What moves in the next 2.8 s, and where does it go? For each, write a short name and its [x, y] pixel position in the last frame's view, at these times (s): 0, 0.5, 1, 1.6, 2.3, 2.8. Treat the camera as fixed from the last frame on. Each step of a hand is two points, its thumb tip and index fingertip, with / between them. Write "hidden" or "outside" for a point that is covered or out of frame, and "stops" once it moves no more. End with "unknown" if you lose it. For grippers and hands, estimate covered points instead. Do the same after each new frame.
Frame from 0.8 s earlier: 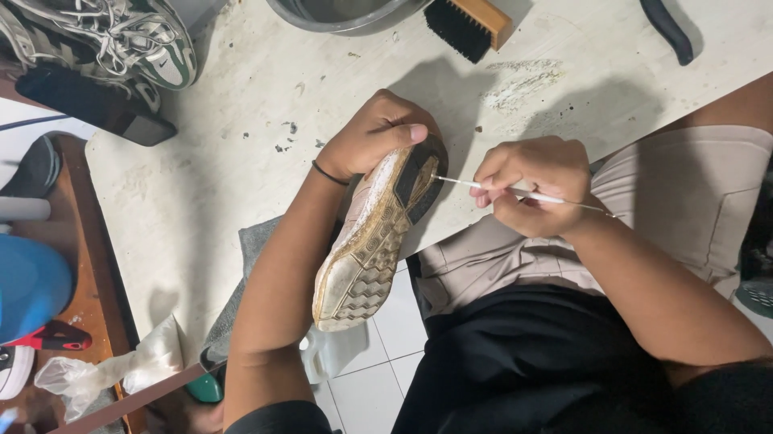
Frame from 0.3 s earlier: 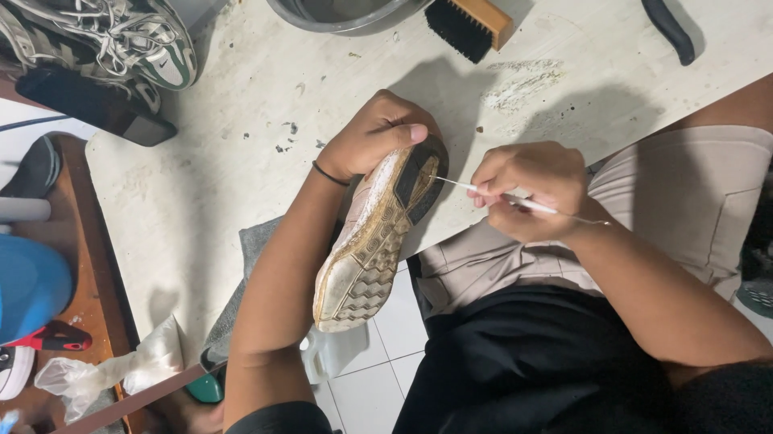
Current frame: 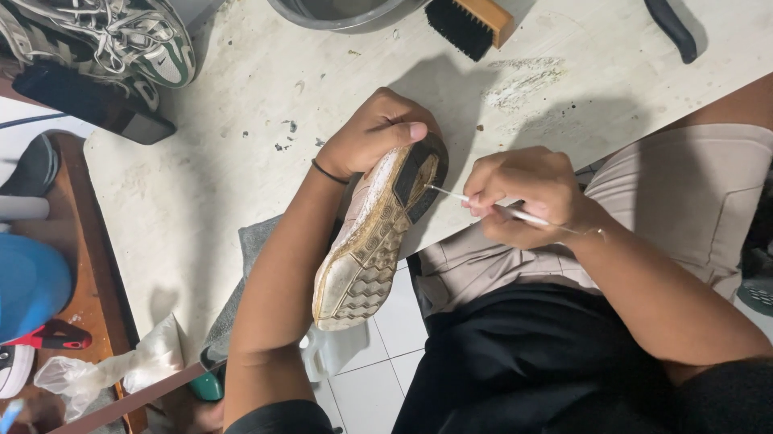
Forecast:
thin white-handled metal pick: [512, 211] [517, 202] [520, 202] [513, 184] [515, 200] [509, 213]
left hand: [436, 129]/[408, 158] [426, 126]/[427, 153] [425, 127]/[442, 142] [419, 121]/[437, 149] [425, 121]/[403, 153] [428, 118]/[397, 152]
right hand: [482, 197]/[487, 209] [482, 193]/[487, 205] [483, 191]/[487, 201] [471, 178]/[466, 180] [474, 179]/[474, 187] [471, 188]/[479, 202]

